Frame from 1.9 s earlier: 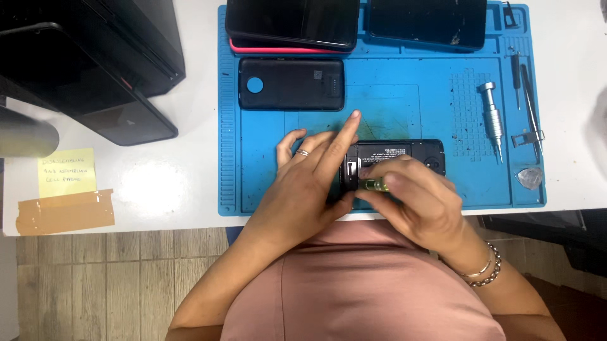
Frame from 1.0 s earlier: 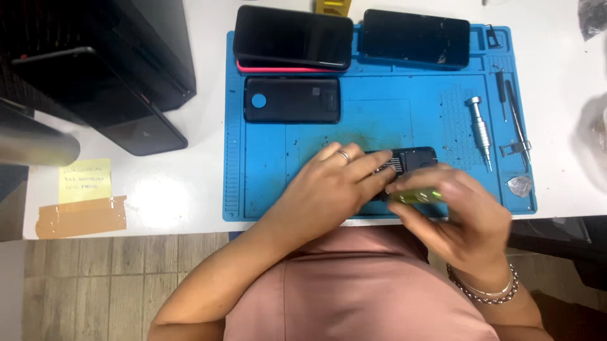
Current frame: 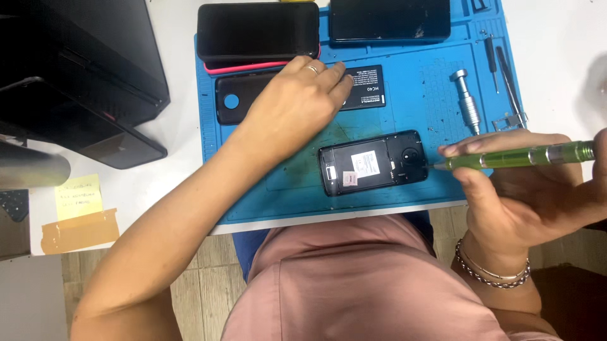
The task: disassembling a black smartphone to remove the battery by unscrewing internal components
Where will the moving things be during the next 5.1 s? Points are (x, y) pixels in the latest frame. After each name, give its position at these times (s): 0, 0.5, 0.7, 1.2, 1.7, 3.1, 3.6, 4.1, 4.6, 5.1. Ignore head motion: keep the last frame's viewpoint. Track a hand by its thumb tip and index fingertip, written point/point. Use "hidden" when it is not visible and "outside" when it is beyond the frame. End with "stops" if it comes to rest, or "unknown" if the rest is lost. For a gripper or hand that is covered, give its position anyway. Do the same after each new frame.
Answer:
green precision screwdriver: (517, 157) (435, 101) (421, 108) (415, 107) (405, 113) (402, 111) (400, 110) (400, 106) (397, 110) (400, 111)
left hand: (331, 97)/(349, 79) (363, 190)/(364, 131) (357, 191)/(359, 146) (354, 190)/(355, 153) stops
right hand: (452, 159)/(605, 144) (406, 119)/(471, 67) (396, 125)/(453, 74) (391, 125)/(443, 76) (383, 131)/(427, 90) (381, 131)/(418, 86) (382, 128)/(415, 82) (385, 125)/(420, 69) (391, 128)/(414, 80) (379, 135)/(419, 86)

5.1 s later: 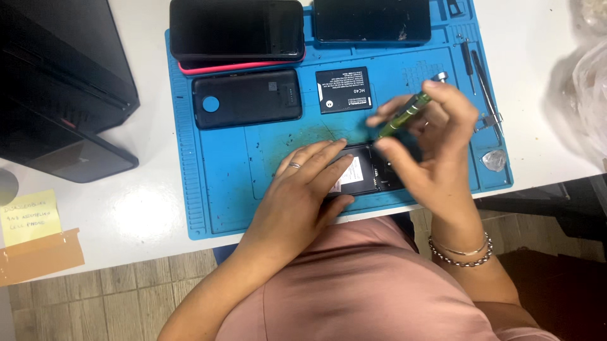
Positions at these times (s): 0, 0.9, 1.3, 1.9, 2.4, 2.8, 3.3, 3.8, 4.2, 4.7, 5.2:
green precision screwdriver: (402, 116) (403, 113) (405, 111) (402, 110) (402, 116) (404, 110) (404, 103) (392, 100) (439, 95) (449, 105) (445, 108)
left hand: (351, 197)/(351, 160) (351, 198)/(351, 159) (351, 197)/(351, 158) (351, 197)/(352, 158) (350, 198)/(351, 158) (349, 198)/(351, 158) (357, 202)/(350, 159) (364, 180)/(346, 131) (360, 177)/(335, 130) (362, 197)/(359, 157) (358, 197)/(357, 158)
right hand: (378, 139)/(425, 90) (369, 138)/(426, 86) (370, 140)/(429, 85) (383, 133)/(423, 80) (391, 136)/(425, 92) (391, 131)/(431, 77) (386, 120)/(437, 75) (373, 111)/(424, 75) (421, 106)/(480, 62) (430, 115)/(490, 70) (427, 118)/(483, 75)

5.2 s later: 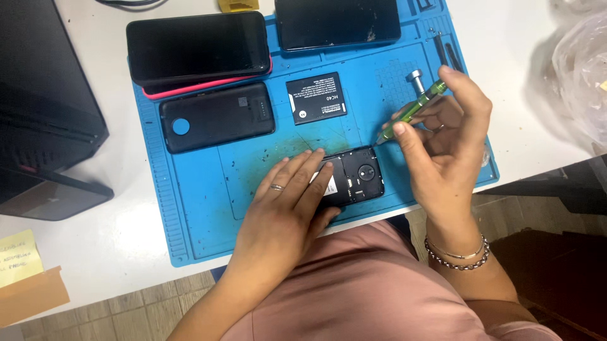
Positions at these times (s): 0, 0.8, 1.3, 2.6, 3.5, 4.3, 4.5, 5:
green precision screwdriver: (412, 111) (407, 113) (399, 119) stops
right hand: (396, 122)/(445, 74) (392, 128)/(436, 81) (394, 133)/(417, 90) (396, 133)/(415, 94) (373, 145)/(417, 92) (382, 140)/(414, 95) (376, 138)/(417, 88) (388, 135)/(417, 88)

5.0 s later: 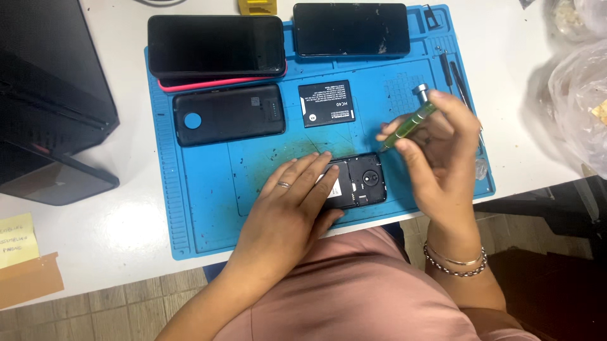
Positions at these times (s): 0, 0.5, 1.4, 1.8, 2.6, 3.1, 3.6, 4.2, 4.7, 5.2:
green precision screwdriver: (409, 126) (409, 126) (407, 128) (409, 126) (415, 121) (414, 122) (400, 122) (369, 118) (407, 112) (420, 120)
right hand: (399, 141)/(431, 97) (401, 141)/(431, 100) (394, 145)/(429, 100) (400, 139)/(432, 95) (400, 135)/(448, 91) (399, 135)/(443, 93) (382, 135)/(435, 97) (355, 128)/(399, 94) (387, 120)/(443, 83) (408, 131)/(460, 93)

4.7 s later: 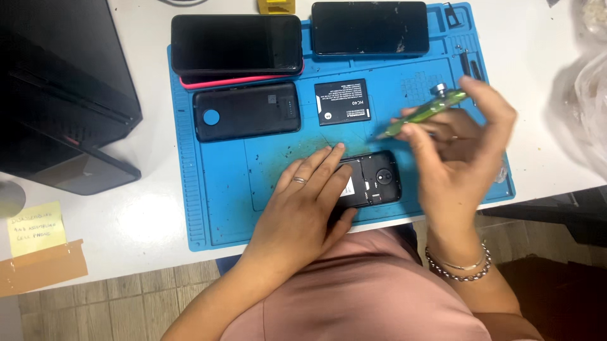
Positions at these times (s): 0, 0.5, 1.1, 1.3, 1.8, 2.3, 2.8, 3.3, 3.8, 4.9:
green precision screwdriver: (423, 113) (437, 121) (430, 132) (426, 136) (412, 133) (410, 133) (413, 131) stops
left hand: (354, 210)/(349, 170) (353, 210)/(350, 170) (350, 216)/(347, 178) (352, 218)/(349, 180) (353, 217)/(350, 179) (353, 216)/(349, 180) (351, 217)/(347, 181) (349, 217)/(347, 181) (349, 217)/(347, 179) (363, 223)/(374, 195)
right hand: (402, 121)/(462, 84) (424, 131)/(480, 94) (414, 135)/(471, 104) (413, 136)/(462, 105) (401, 135)/(443, 101) (402, 134)/(441, 99) (403, 132)/(448, 99) (405, 129)/(458, 91) (403, 131)/(453, 97) (405, 131)/(455, 98)

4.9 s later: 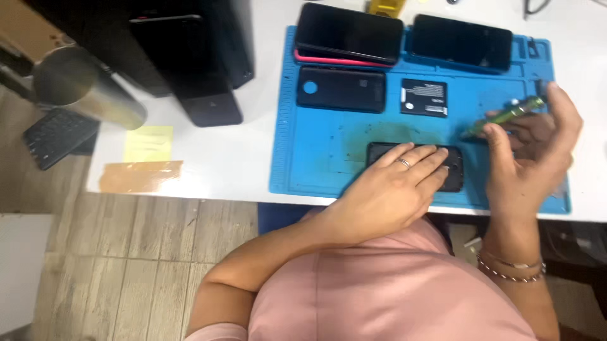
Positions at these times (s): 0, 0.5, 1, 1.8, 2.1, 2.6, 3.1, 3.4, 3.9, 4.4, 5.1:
green precision screwdriver: (504, 117) (517, 131) (495, 141) (472, 146) (477, 141) (476, 139) (476, 140) (479, 138) stops
left hand: (431, 194)/(447, 171) (440, 191)/(439, 144) (441, 189)/(435, 143) (440, 187)/(434, 143) (442, 186)/(432, 144) (441, 186)/(432, 144) (440, 187)/(432, 144) (440, 188)/(432, 144) (442, 187)/(430, 138) (442, 186)/(429, 143) (441, 187)/(429, 143)
right hand: (489, 119)/(550, 86) (503, 131)/(560, 102) (479, 149)/(535, 121) (465, 161)/(498, 127) (464, 157)/(504, 123) (455, 159)/(504, 118) (451, 155)/(504, 122) (473, 151)/(506, 118) (447, 159)/(511, 118) (451, 154)/(513, 119) (465, 157)/(509, 119)

